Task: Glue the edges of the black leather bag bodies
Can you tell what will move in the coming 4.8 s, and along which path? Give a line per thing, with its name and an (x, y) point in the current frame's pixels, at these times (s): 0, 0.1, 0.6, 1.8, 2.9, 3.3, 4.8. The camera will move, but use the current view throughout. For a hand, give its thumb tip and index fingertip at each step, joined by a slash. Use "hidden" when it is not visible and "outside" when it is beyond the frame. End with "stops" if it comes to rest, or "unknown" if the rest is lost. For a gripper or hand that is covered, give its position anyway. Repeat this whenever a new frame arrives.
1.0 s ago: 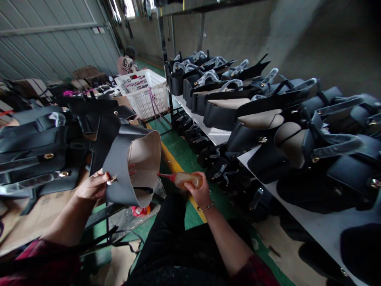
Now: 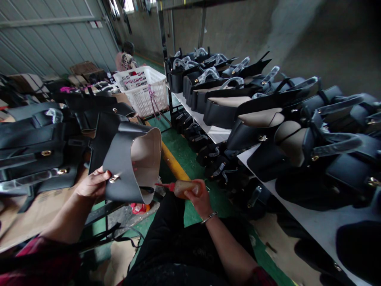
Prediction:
black leather bag body: (129, 159) (129, 159) (128, 159) (94, 148) (99, 195) (107, 193) hidden
glue squeeze bottle with red nozzle: (185, 189) (187, 184) (187, 180) (204, 196) (185, 180) (178, 175) (179, 175)
left hand: (110, 174)/(114, 166) (109, 174)/(114, 166) (110, 174)/(112, 167) (27, 103)/(57, 111) (65, 203)/(79, 202) (76, 198)/(92, 199) unknown
right hand: (185, 191)/(192, 183) (187, 188)/(194, 180) (187, 183)/(195, 176) (207, 198)/(205, 193) (185, 184)/(195, 175) (179, 177)/(187, 170) (180, 177)/(189, 170)

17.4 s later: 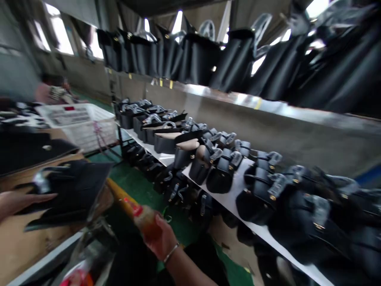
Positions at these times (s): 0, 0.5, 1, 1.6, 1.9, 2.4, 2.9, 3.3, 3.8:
black leather bag body: hidden hidden (56, 249) (61, 234) (69, 229) (80, 228) stops
glue squeeze bottle with red nozzle: (147, 223) (146, 219) (106, 230) (156, 212) (155, 209) (153, 205) (151, 206) (148, 218) (153, 202)
right hand: (155, 215)/(152, 213) (158, 212)/(145, 217) (118, 219)/(107, 223) (160, 214)/(159, 204) (153, 216)/(160, 203) (150, 208)/(157, 200) (149, 208)/(155, 201) (145, 222)/(151, 213) (151, 205)/(157, 199)

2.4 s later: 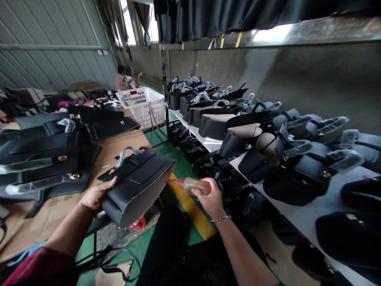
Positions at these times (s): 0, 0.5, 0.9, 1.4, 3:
glue squeeze bottle with red nozzle: (195, 186) (194, 186) (190, 197) (196, 184) (179, 223)
right hand: (194, 189)/(200, 183) (192, 189)/(199, 184) (188, 200)/(194, 194) (195, 186)/(201, 182) (177, 226)/(185, 215)

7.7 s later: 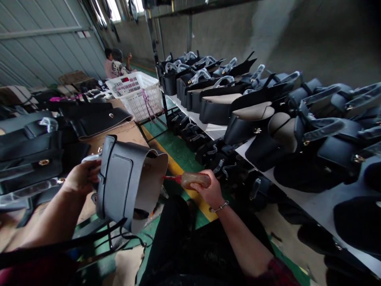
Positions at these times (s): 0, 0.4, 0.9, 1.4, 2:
glue squeeze bottle with red nozzle: (194, 180) (192, 191) (195, 180) (188, 204) (191, 203)
right hand: (192, 184)/(199, 177) (191, 195)/(197, 187) (193, 184)/(200, 177) (186, 208)/(192, 199) (190, 208)/(197, 197)

